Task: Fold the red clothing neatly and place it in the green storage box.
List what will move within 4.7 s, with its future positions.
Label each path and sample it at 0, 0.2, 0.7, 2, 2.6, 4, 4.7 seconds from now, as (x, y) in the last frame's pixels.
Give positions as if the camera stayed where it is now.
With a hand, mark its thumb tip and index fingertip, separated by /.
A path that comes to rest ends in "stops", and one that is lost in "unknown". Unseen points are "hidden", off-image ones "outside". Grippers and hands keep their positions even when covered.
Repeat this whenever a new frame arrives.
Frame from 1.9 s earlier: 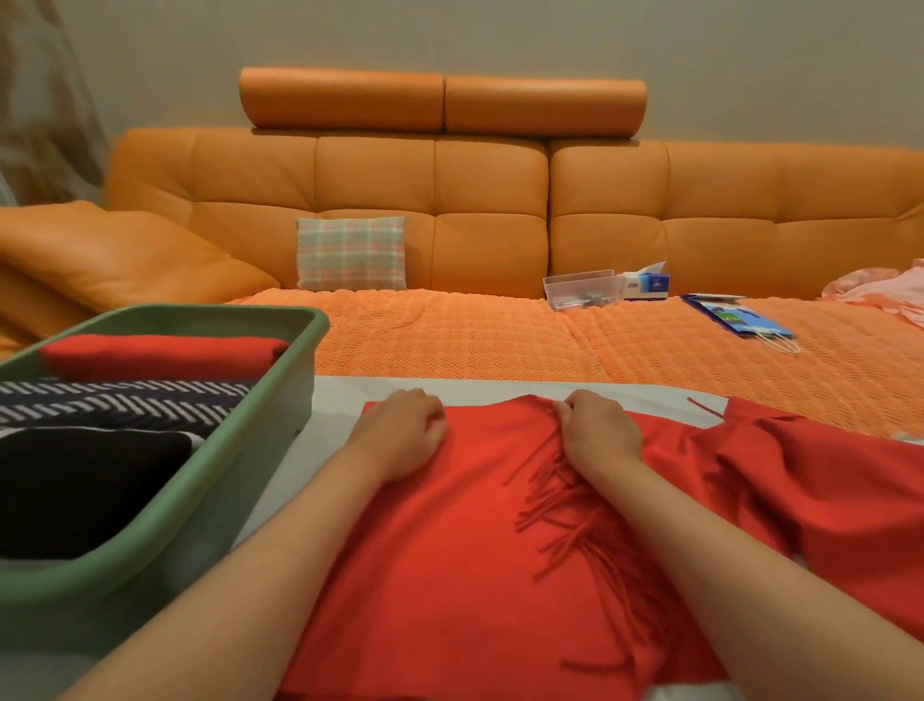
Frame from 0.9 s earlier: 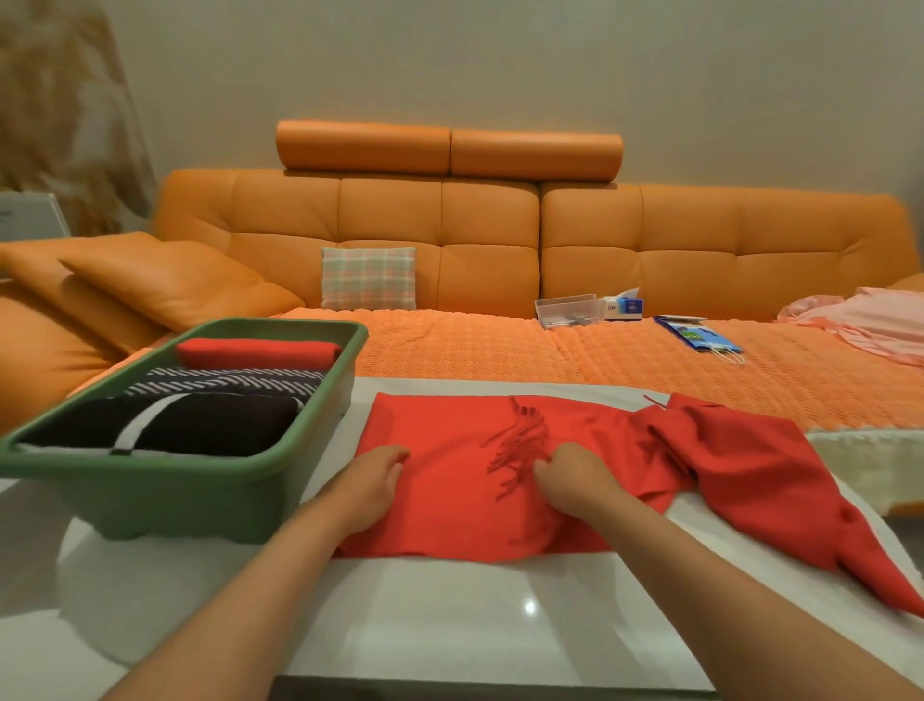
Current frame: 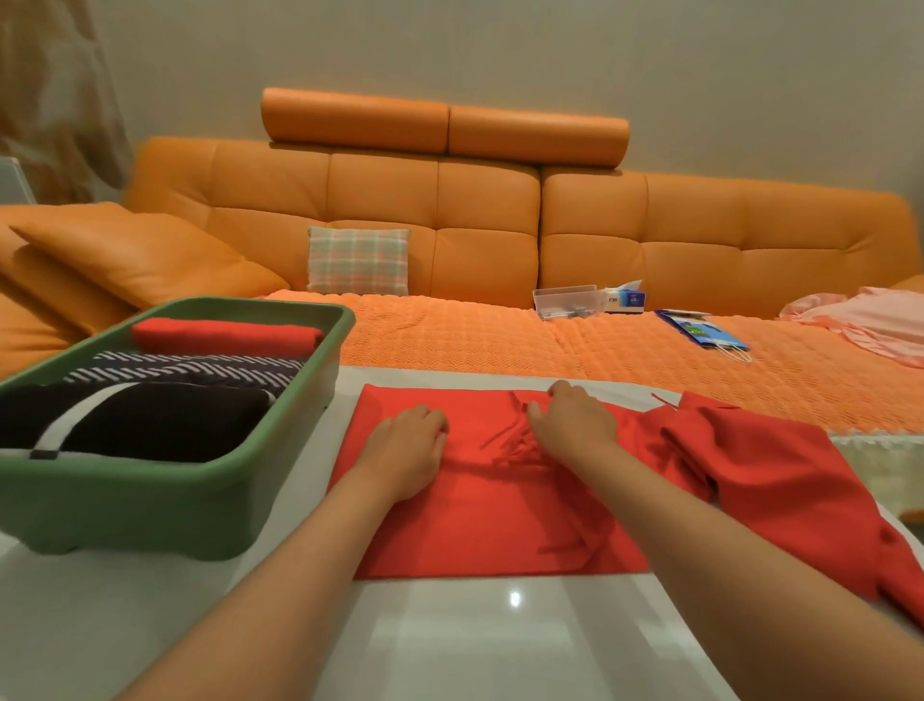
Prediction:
red fringed scarf: (563, 491) (542, 485) (546, 486) (539, 459) (559, 468) (581, 498) (587, 526)
left hand: (443, 431)/(444, 431) (445, 426)/(445, 427) (455, 461)/(427, 413) (645, 490)/(642, 479) (663, 513)/(668, 514) (611, 430)/(632, 429) (628, 467)/(630, 457)
right hand: (534, 400)/(553, 394) (523, 402)/(535, 406) (557, 397)/(546, 384) (751, 489)/(715, 453) (829, 462)/(805, 470) (678, 432)/(667, 436) (713, 487)/(694, 474)

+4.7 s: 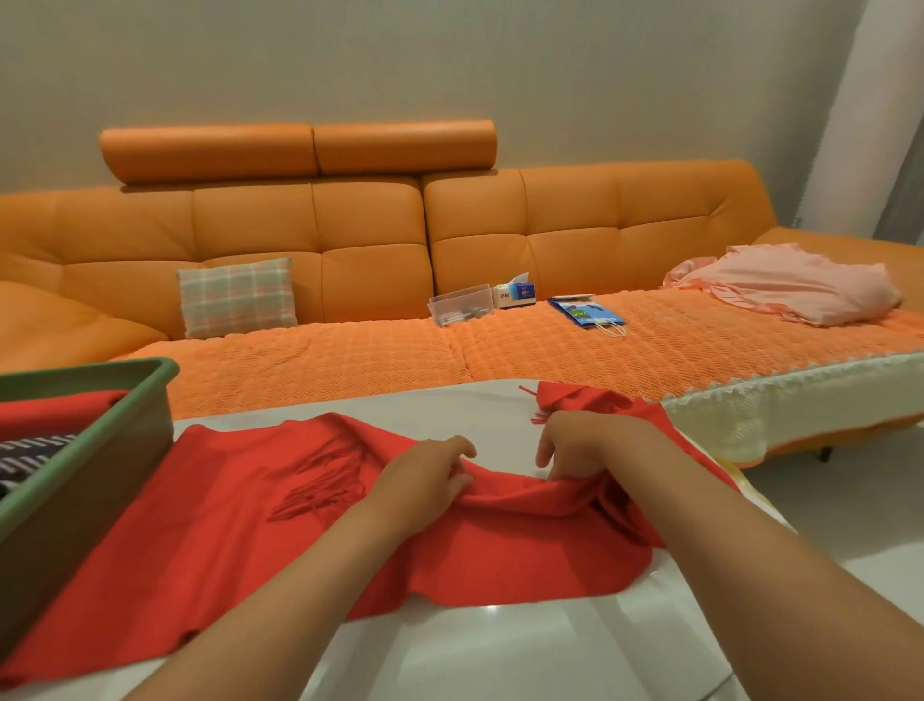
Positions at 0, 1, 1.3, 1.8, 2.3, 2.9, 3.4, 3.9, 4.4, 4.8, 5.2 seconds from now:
red fringed scarf: (433, 542) (456, 505) (463, 507) (447, 511) (453, 477) (408, 501) (434, 498) (442, 520) (503, 548) (489, 532) (531, 500)
left hand: (468, 472)/(473, 460) (472, 373)/(475, 377) (485, 412)/(495, 374) (445, 423)/(438, 396) (309, 507)/(301, 478) (183, 582)/(178, 537) (123, 578)/(130, 554) (151, 417)/(150, 422) (394, 481)/(413, 464) (363, 571)/(356, 489) (359, 541)/(358, 506)
right hand: (548, 475)/(538, 464) (590, 357)/(585, 358) (562, 404)/(559, 359) (493, 435)/(493, 412) (340, 516)/(340, 478) (299, 582)/(296, 529) (325, 570)/(346, 509) (225, 553)/(245, 498) (449, 464)/(463, 490) (524, 497)/(528, 487) (411, 503)/(426, 464)

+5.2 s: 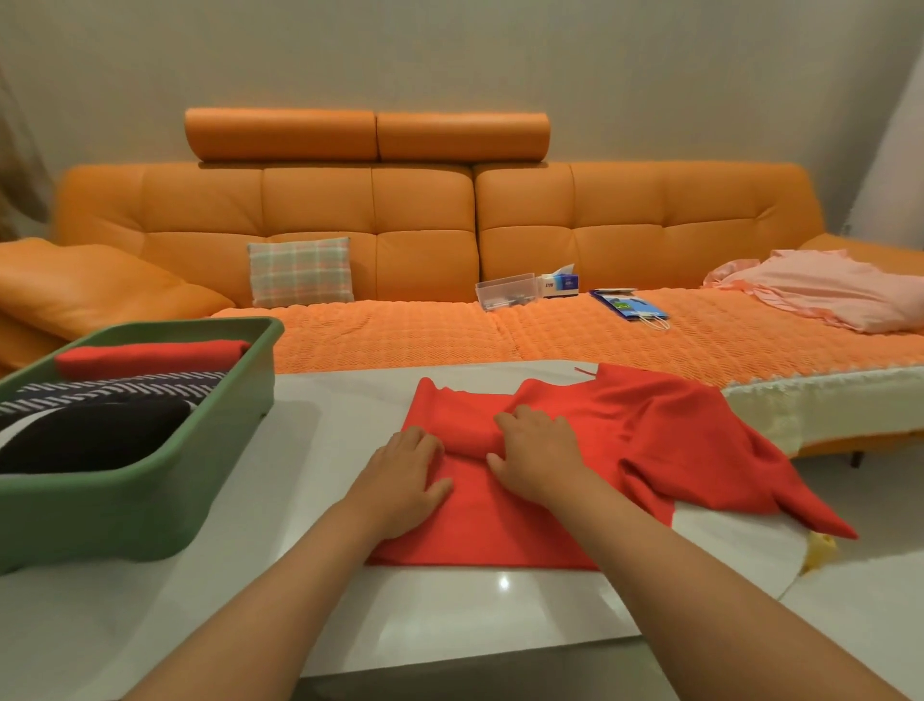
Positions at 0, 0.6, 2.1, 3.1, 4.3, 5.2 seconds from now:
red fringed scarf: (599, 455) (502, 475) (492, 464) (487, 452) (457, 427) (481, 446)
left hand: (455, 475)/(444, 452) (374, 423)/(372, 407) (387, 403)/(383, 394) (353, 405)/(346, 396) (523, 490)/(521, 492) (592, 510)/(589, 492)
right hand: (491, 452)/(501, 422) (500, 382)/(498, 378) (482, 389)/(494, 391) (472, 398)/(477, 375) (632, 431)/(610, 421) (642, 471)/(632, 474)

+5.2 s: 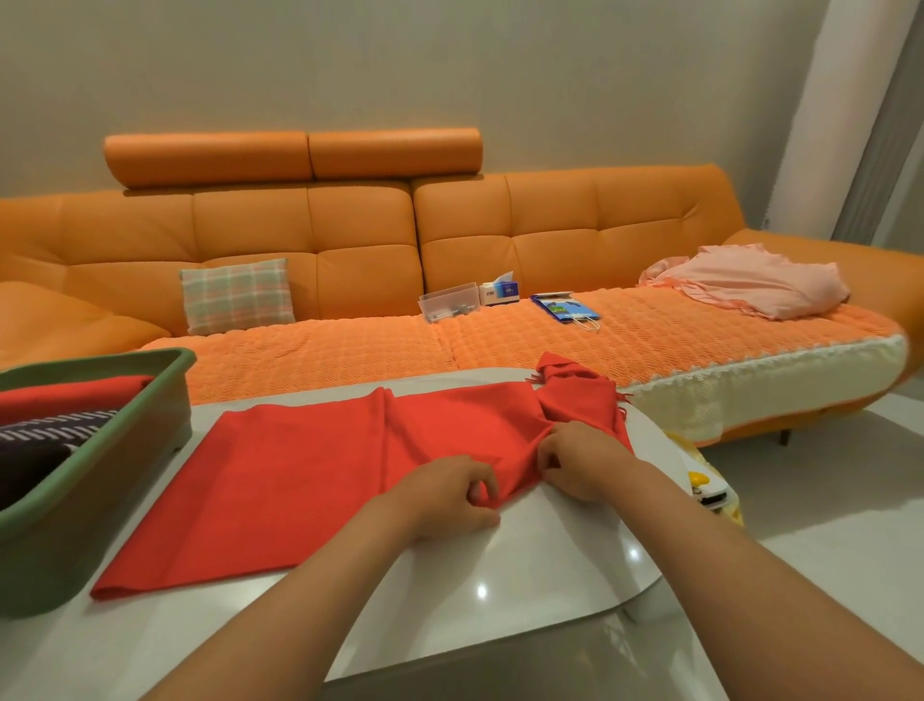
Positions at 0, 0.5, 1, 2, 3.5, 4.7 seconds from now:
red fringed scarf: (390, 463) (394, 466) (424, 490) (436, 482) (397, 487) (434, 464)
left hand: (494, 515)/(494, 498) (513, 527)/(513, 465) (469, 408)/(481, 408) (457, 398)/(460, 392) (267, 478)/(258, 448) (247, 405)/(262, 372)
right hand: (548, 472)/(539, 476) (584, 499)/(597, 509) (539, 399)/(540, 382) (555, 369)/(554, 363) (381, 424)/(379, 414) (298, 471)/(313, 443)

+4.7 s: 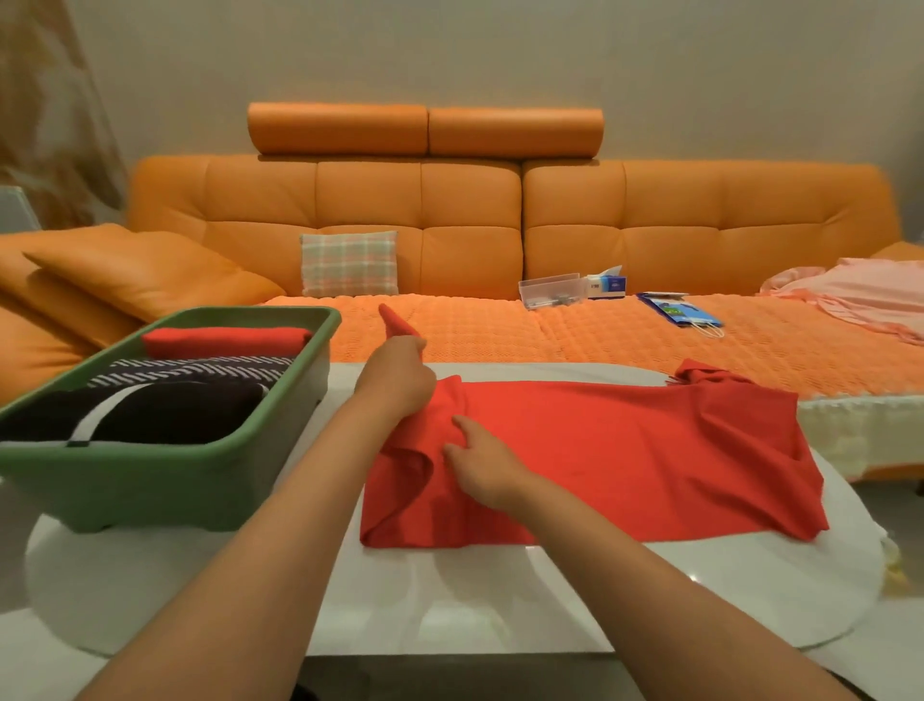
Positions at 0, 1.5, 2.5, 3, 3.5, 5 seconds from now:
red fringed scarf: (585, 455) (523, 478) (505, 480) (518, 478) (533, 473) (472, 453)
left hand: (411, 369)/(419, 339) (444, 458)/(428, 422) (419, 419)/(412, 393) (439, 434)/(425, 399) (455, 499)/(442, 442) (592, 473)/(603, 469)
right hand: (448, 440)/(455, 415) (522, 428)/(533, 423) (517, 369)/(512, 365) (525, 433)/(542, 438) (568, 463)/(581, 453) (639, 450)/(630, 457)

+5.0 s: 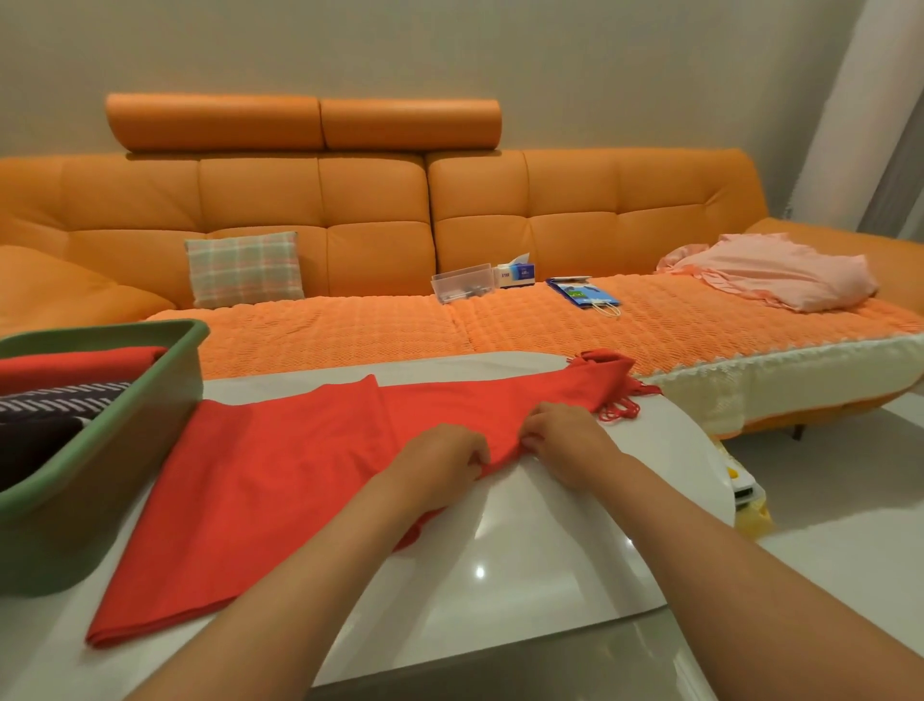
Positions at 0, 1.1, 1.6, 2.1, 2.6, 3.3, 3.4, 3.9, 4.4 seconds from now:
red fringed scarf: (354, 463) (434, 476) (418, 484) (425, 469) (433, 474) (388, 460) (385, 454) (370, 456) (366, 461)
left hand: (476, 466)/(488, 461) (472, 381)/(486, 376) (470, 422)/(484, 421) (467, 367)/(476, 372) (443, 385)/(454, 374) (559, 498)/(529, 464) (550, 506)/(525, 471) (496, 436)/(484, 453) (537, 493)/(542, 446)
right hand: (525, 437)/(518, 444) (560, 378)/(562, 376) (535, 418)/(524, 408) (574, 351)/(578, 358) (521, 401)/(513, 372) (581, 456)/(589, 466) (580, 463)/(578, 470) (524, 451)/(518, 437) (596, 444)/(594, 449)

